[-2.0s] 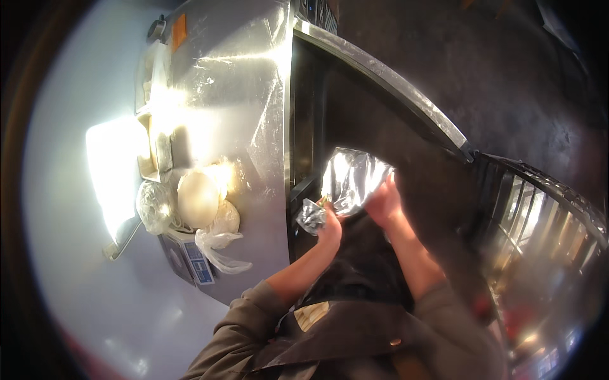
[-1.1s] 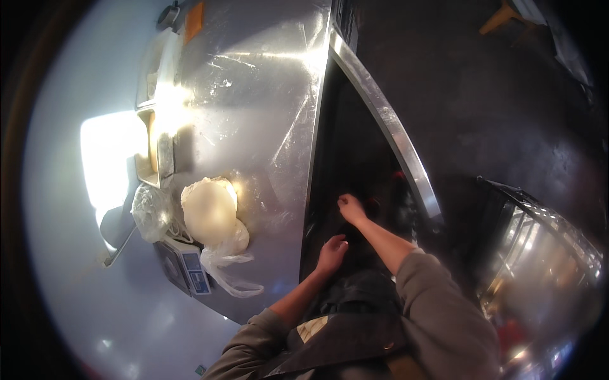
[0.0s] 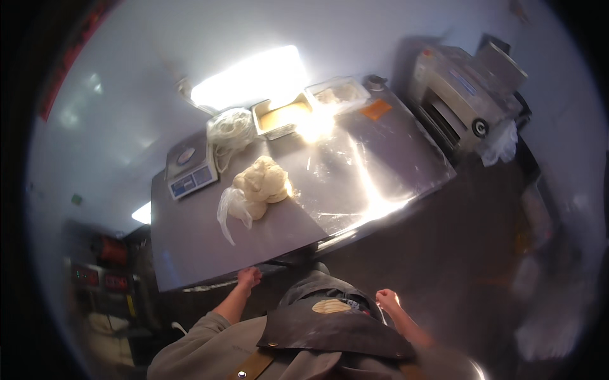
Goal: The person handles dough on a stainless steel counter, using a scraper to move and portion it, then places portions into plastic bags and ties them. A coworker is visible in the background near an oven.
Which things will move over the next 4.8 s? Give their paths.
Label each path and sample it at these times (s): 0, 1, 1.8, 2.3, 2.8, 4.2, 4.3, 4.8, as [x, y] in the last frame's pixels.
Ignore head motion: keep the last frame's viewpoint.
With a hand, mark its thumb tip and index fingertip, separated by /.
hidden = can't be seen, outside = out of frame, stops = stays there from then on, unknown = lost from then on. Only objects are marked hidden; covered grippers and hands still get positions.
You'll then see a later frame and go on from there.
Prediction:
lumpy mound of dough: [264, 180] [267, 178] [276, 165] [296, 168] [312, 184] hidden hidden hidden
left hand: [254, 266]/[256, 269] [253, 194]/[250, 187] [306, 163]/[290, 149] [347, 178]/[333, 161] [334, 211]/[334, 214] [248, 291]/[250, 291] [243, 312]/[247, 312] [238, 363]/[244, 364]
right hand: [377, 294]/[376, 294] [354, 177]/[354, 177] [269, 165]/[274, 173] [306, 158]/[305, 164] [339, 183]/[327, 171] [283, 162]/[282, 158] [277, 164]/[276, 160] [169, 283]/[167, 281]

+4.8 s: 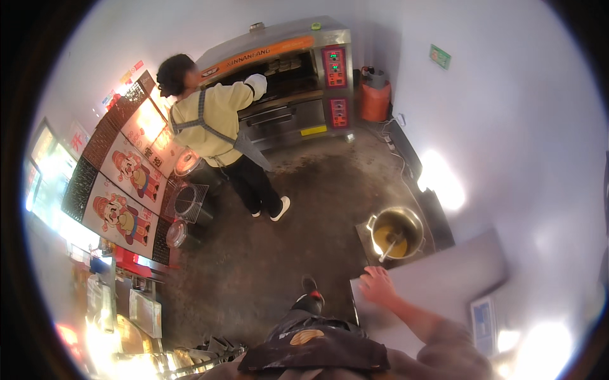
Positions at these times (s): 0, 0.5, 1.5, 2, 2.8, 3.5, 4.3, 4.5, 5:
left hand: [262, 342]/[261, 345] [239, 275]/[239, 277] [247, 207]/[247, 212] [247, 196]/[246, 201] [262, 200]/[262, 207] [253, 201]/[251, 207] [348, 344]/[346, 342] outside outside
right hand: [365, 290]/[367, 281] [363, 289]/[370, 290] [356, 177]/[356, 178] [345, 226]/[345, 230] [322, 249]/[321, 252] [306, 286]/[304, 289] [245, 343]/[242, 339] [249, 340]/[246, 335] [295, 357]/[295, 354]

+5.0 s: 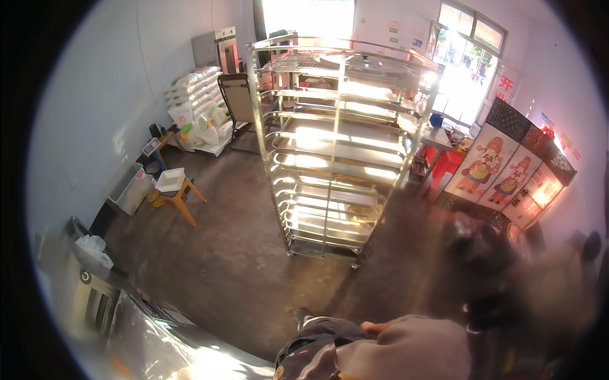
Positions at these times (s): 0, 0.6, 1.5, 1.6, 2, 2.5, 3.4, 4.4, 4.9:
smooth oval slab of dough: hidden hidden [157, 362] [157, 361] [159, 360] [112, 339] [138, 349] [146, 354] [98, 321]
translucent plastic bag: hidden hidden [167, 373] [164, 374] [160, 374] [118, 345] [143, 347] [155, 358] [109, 333]
left hand: [237, 334]/[246, 331] outside/[195, 372] [182, 374]/outside [184, 370]/outside [163, 379]/outside [131, 379]/[130, 373] [111, 308]/[110, 306] [164, 367]/[165, 370] [104, 349]/[103, 347]
right hand: [356, 333]/[358, 332] [239, 275]/[242, 274] [155, 360]/[151, 359] [163, 362]/[154, 363] [154, 362]/[154, 357] [101, 316]/[98, 317] [159, 352]/[161, 357] [126, 346]/[128, 353] [87, 311]/[90, 322]

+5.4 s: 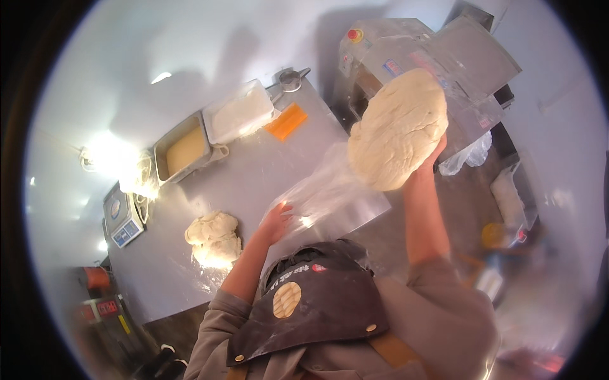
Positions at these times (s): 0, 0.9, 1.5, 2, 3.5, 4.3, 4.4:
lumpy mound of dough: [214, 239] [214, 239] [194, 237] [213, 240] [202, 265] [231, 256] [232, 254]
smooth oval slab of dough: [399, 129] [286, 217] [238, 277] [205, 287] [221, 212] [259, 185] [259, 185]
translucent plastic bag: [325, 195] [313, 203] stops
left hand: [282, 201]/[291, 207] [260, 239]/[277, 226] [223, 298]/[233, 278] [185, 303]/[197, 286] [183, 227]/[188, 206] [226, 249]/[225, 239] [227, 252]/[223, 239]
right hand: [441, 117]/[419, 93] [286, 195]/[272, 198] [221, 242]/[213, 225] [210, 225]/[208, 211] [227, 215]/[237, 198] [218, 235]/[224, 214] [216, 233]/[227, 218]

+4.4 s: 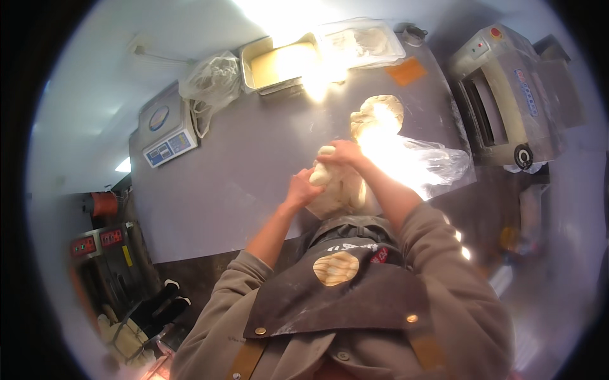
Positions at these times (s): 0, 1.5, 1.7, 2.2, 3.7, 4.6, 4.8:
lumpy mound of dough: [337, 190] [277, 194] stops
translucent plastic bag: [426, 164] [426, 164] [439, 160] [416, 154] [553, 227] [591, 192] [589, 185]
left hand: [325, 187]/[320, 171] [254, 205]/[259, 200] [253, 209]/[259, 206] [357, 182]/[355, 184] [505, 211]/[507, 209] [568, 197]/[570, 186] [559, 186]/[556, 184]
right hand: [320, 162]/[329, 148] [368, 160]/[368, 155] [397, 153]/[400, 148] [428, 160]/[430, 153] [541, 187]/[534, 189] [574, 138]/[571, 142] [575, 139]/[572, 138]

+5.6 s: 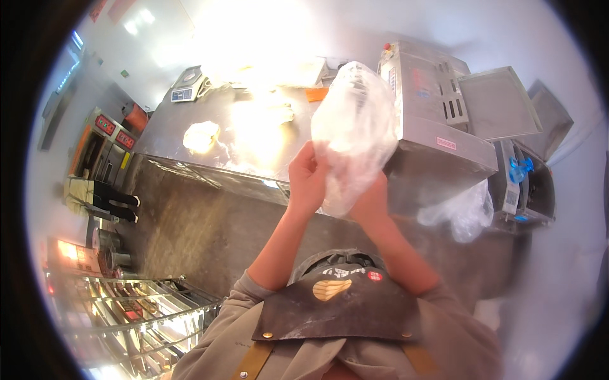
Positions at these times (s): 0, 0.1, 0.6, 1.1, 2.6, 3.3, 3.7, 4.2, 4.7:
translucent plastic bag: [355, 133] [350, 142] [330, 154] [318, 156] [311, 187] [315, 194] [317, 191] [311, 198] [320, 200]
left hand: [332, 158]/[331, 147] [338, 168]/[334, 151] [337, 189]/[319, 149] [324, 201]/[320, 170] [294, 152]/[282, 170] [305, 157]/[292, 171] [299, 153]/[280, 170] [298, 149]/[283, 168] [311, 153]/[295, 167]
right hand: [340, 176]/[343, 161] [334, 171]/[335, 158] [355, 131]/[309, 125] [346, 120]/[305, 108] [329, 174]/[327, 162] [315, 184]/[313, 173] [318, 172]/[321, 161] [314, 180]/[305, 172] [315, 176]/[308, 175]

